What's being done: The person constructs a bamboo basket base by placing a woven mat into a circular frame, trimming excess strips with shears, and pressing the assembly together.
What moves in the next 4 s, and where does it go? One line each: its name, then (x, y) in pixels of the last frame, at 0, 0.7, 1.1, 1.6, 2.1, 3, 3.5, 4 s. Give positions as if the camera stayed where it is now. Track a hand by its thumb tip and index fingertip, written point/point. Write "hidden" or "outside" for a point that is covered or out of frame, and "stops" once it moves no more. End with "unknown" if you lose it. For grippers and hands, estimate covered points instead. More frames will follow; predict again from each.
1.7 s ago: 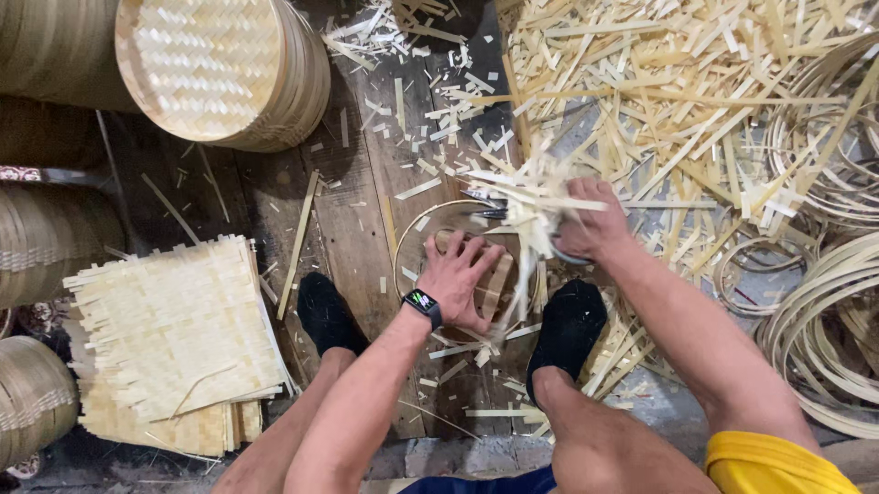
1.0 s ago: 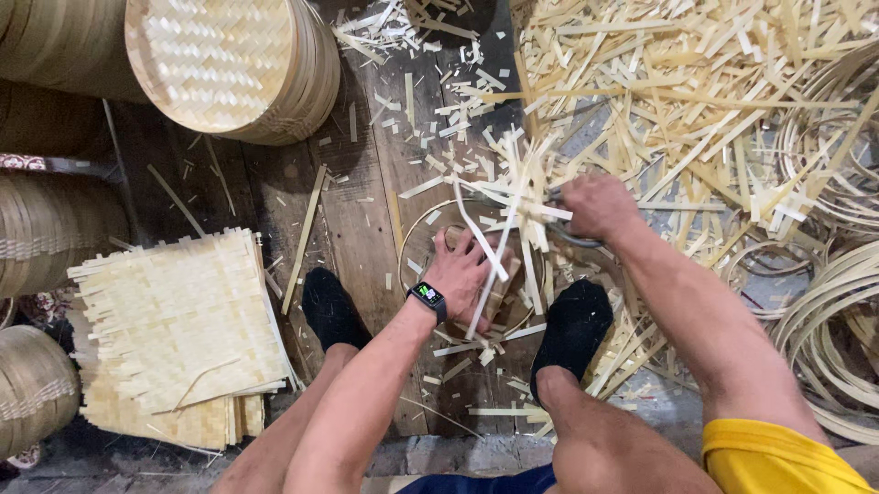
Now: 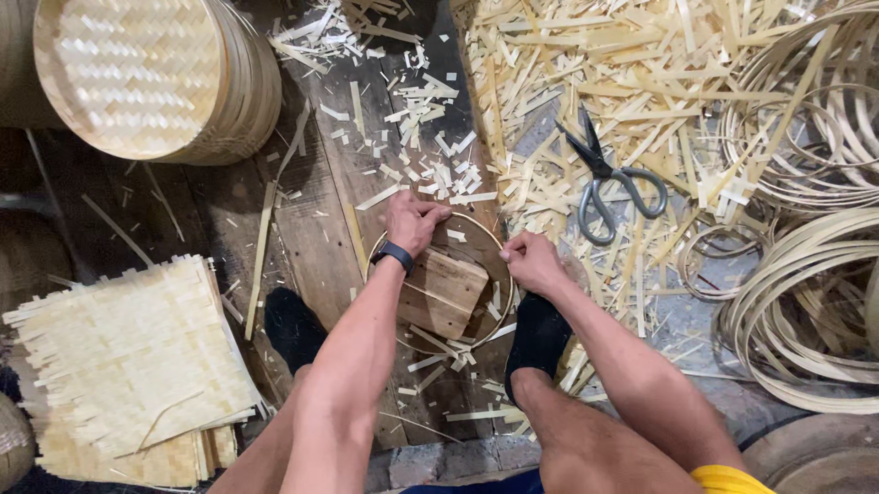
round wooden mold with block base: (442, 284) (441, 283) (440, 259) (424, 260) (446, 266) (466, 255) (450, 270) (450, 270)
round woven bamboo tray: (442, 280) (444, 280) (443, 256) (427, 255) (440, 224) (340, 228) (419, 238) (429, 185)
left hand: (448, 210)/(442, 208) (381, 263)/(377, 261) (407, 309)/(414, 304) (385, 297)/(390, 298) (393, 296)/(392, 260) (218, 220)/(256, 221) (348, 212)/(350, 206) (409, 271)/(421, 254)
right hand: (504, 252)/(508, 252) (504, 268)/(513, 258) (498, 281)/(497, 281) (490, 278)/(515, 263) (455, 267)/(474, 218) (518, 261)/(487, 257) (528, 291)/(527, 281) (525, 301)/(525, 298)

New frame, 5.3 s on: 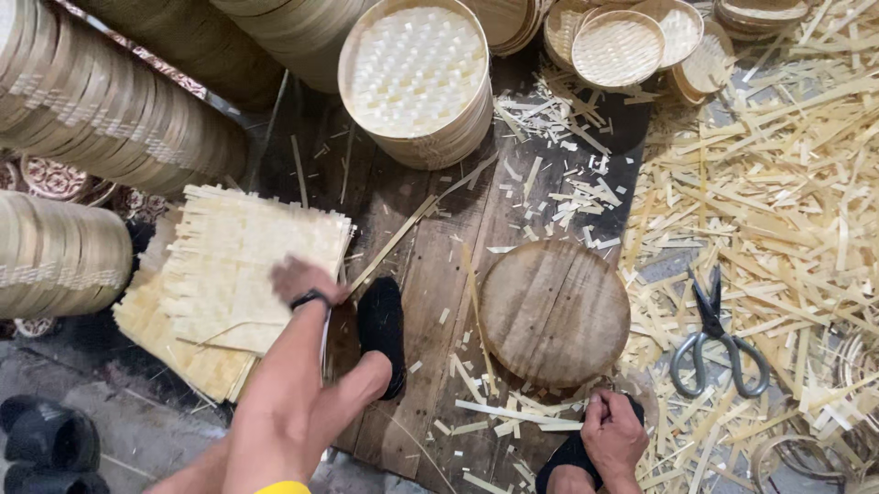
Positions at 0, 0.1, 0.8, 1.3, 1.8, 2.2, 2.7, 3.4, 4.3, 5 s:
woven bamboo mat: (254, 269) (254, 269) (214, 239) (550, 307) (561, 302) (546, 300) (576, 330) stops
bamboo hoop: hidden hidden hidden hidden hidden hidden outside outside (588, 399) (575, 343)
left hand: (351, 278)/(295, 245) (333, 295)/(283, 267) (263, 244)/(247, 210) (533, 395)/(554, 370) (479, 296)/(464, 284) (474, 297)/(453, 273) (490, 293)/(466, 265) (625, 367)/(637, 423) (508, 278)/(514, 302) (480, 254)/(482, 280)
right hand: (596, 396)/(598, 394) (596, 397)/(598, 395) (603, 399)/(606, 396) (617, 348)/(622, 347) (639, 353)/(649, 353) outside outside (661, 460)/(682, 447) (751, 358)/(709, 367) (713, 333)/(679, 350)

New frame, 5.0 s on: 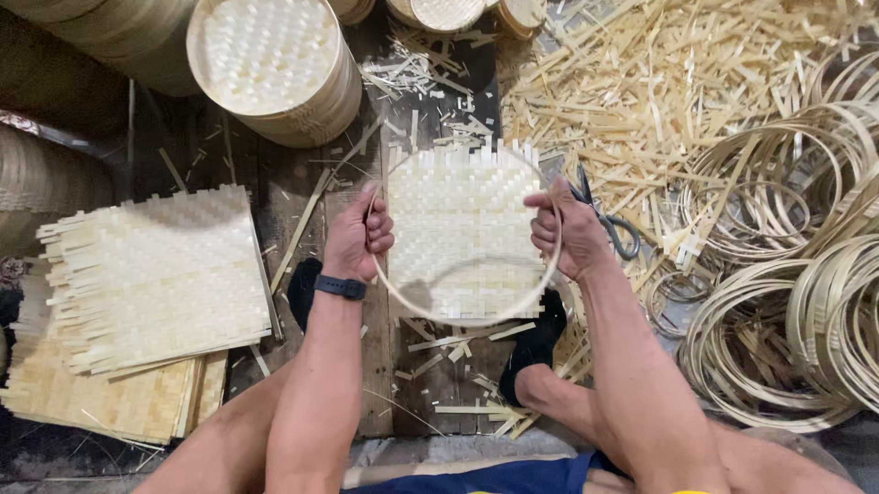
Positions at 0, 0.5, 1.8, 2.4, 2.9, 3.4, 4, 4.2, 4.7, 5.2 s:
large metal shears: (599, 215) (599, 215) (599, 215) (599, 215) (599, 215) (599, 215) (599, 215) (599, 215) (599, 215) (564, 241)
woven bamboo mat: (463, 233) (463, 233) (463, 233) (455, 200) (458, 191) (454, 213) (455, 221) (453, 214) (448, 215) (445, 217)
bamboo hoop: (466, 233) (461, 232) (459, 240) (460, 221) (459, 219) (452, 234) (452, 239) (450, 230) (440, 232) (438, 235)
left hand: (364, 185)/(373, 207) (393, 234)/(387, 226) (393, 231)/(387, 237) (451, 168)/(450, 157) (455, 161)/(450, 165) (451, 173)/(437, 186) (415, 179)/(405, 208) (416, 178)/(403, 198) (403, 257)/(413, 244) (474, 255)/(421, 204)
right hand: (556, 185)/(540, 210) (527, 224)/(528, 207) (522, 225)/(529, 218) (427, 290)/(426, 254) (465, 172)/(464, 158) (485, 169)/(489, 182) (489, 171)/(490, 194) (497, 178)/(499, 192) (556, 248)/(571, 237) (559, 273)/(565, 265)

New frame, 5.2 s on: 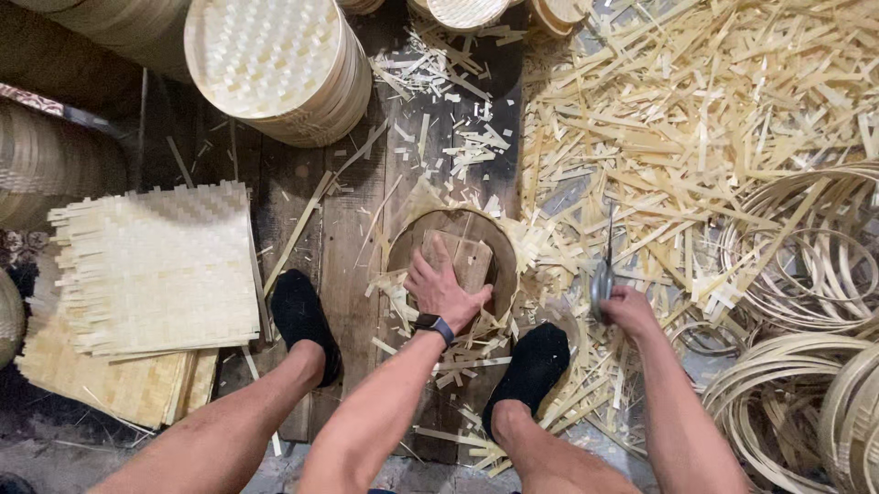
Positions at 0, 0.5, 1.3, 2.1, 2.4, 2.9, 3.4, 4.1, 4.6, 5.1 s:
large metal shears: (604, 274) (579, 286) (549, 280) (552, 266) (545, 260) (549, 262) (545, 262) (541, 259) (544, 271) (532, 262)
round wooden mold with block base: (452, 263) (460, 272) (464, 273) (463, 279) (463, 286) (461, 285) stops
woven bamboo mat: (452, 261) (460, 269) (464, 272) (463, 281) (462, 288) stops
bamboo hoop: (452, 266) (460, 275) (464, 275) (462, 282) (460, 288) stops
left hand: (489, 291)/(435, 230) (481, 310)/(464, 243) (505, 291)/(453, 236) (483, 320)/(479, 246) (475, 331)/(488, 258) (492, 308)/(460, 244) (488, 318)/(476, 251) (485, 302)/(464, 247) (493, 308)/(468, 241) (481, 327)/(491, 258)
right hand: (593, 308)/(603, 299) (552, 293)/(553, 297) (559, 302)/(577, 296) (554, 281)/(576, 274) (546, 276)/(573, 275) (557, 278)/(574, 269) (554, 278)/(573, 270) (571, 272)/(578, 267) (567, 270)/(573, 270) (542, 272)/(569, 279)

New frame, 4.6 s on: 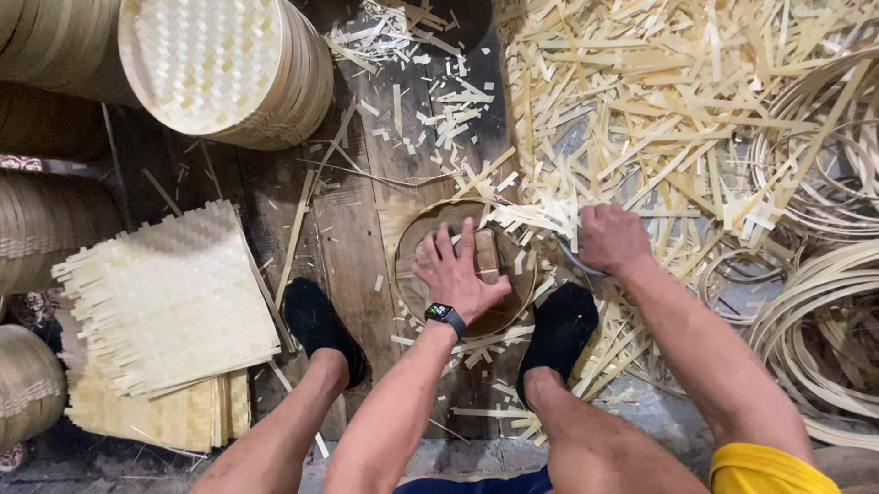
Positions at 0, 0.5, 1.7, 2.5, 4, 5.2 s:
large metal shears: (556, 236) (541, 229) (541, 226) (531, 224) (650, 197) (650, 197)
round wooden mold with block base: (464, 266) (468, 268) (465, 272) (462, 273) (465, 279) (457, 232)
woven bamboo mat: (463, 268) (468, 268) (465, 272) (462, 273) (465, 279) (447, 224)
bamboo hoop: (463, 268) (468, 268) (465, 272) (462, 273) (465, 279) (447, 224)
left hand: (507, 284)/(468, 219) (498, 306)/(496, 232) (477, 321)/(479, 227) (493, 303)/(464, 227) (405, 237)/(400, 236) (405, 272)/(408, 264)
right hand: (584, 229)/(591, 226) (556, 236)/(588, 238) (570, 239)/(588, 233) (556, 246)/(583, 242) (524, 273)/(538, 267) (494, 285)/(550, 216)

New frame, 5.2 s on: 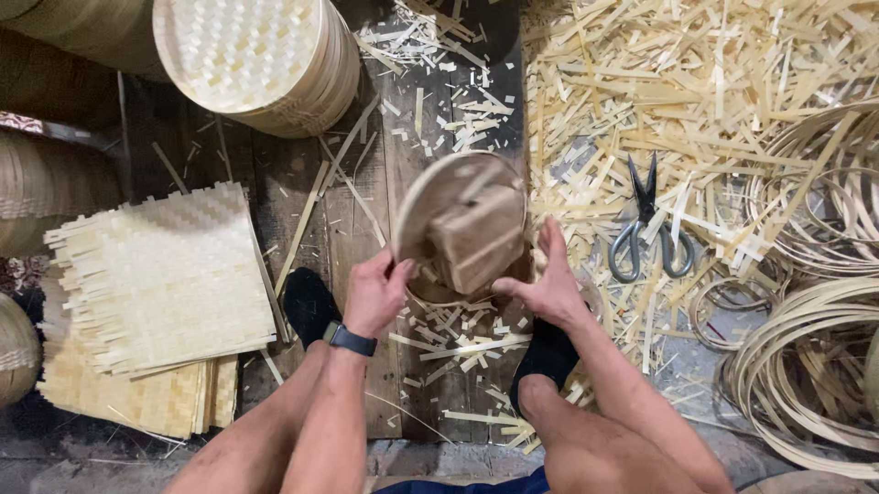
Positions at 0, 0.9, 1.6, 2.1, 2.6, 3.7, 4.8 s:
round wooden mold with block base: (467, 229) (532, 264) (484, 253) (449, 245) (449, 245) (449, 245) hidden
woven bamboo mat: (456, 222) (380, 207) (442, 236) (449, 146) (213, 16) (237, 13) (237, 13)
bamboo hoop: (456, 222) (380, 207) (442, 236) (449, 146) (213, 16) (237, 13) (237, 13)
woven bamboo mat: (165, 279) (165, 279) (165, 279) (165, 279) (165, 279) (134, 282) (471, 216)
left hand: (410, 267)/(413, 259) (298, 188)/(319, 204) (434, 222)/(426, 204) (412, 222)/(420, 209) (261, 105)/(272, 88) (191, 269)/(176, 264) (397, 241)/(384, 230)
right hand: (495, 285)/(551, 224) (560, 277)/(544, 243) (526, 299)/(528, 298) (533, 293)/(535, 292) (533, 295)/(537, 295) (536, 296)/(542, 297) (542, 246)/(544, 240)

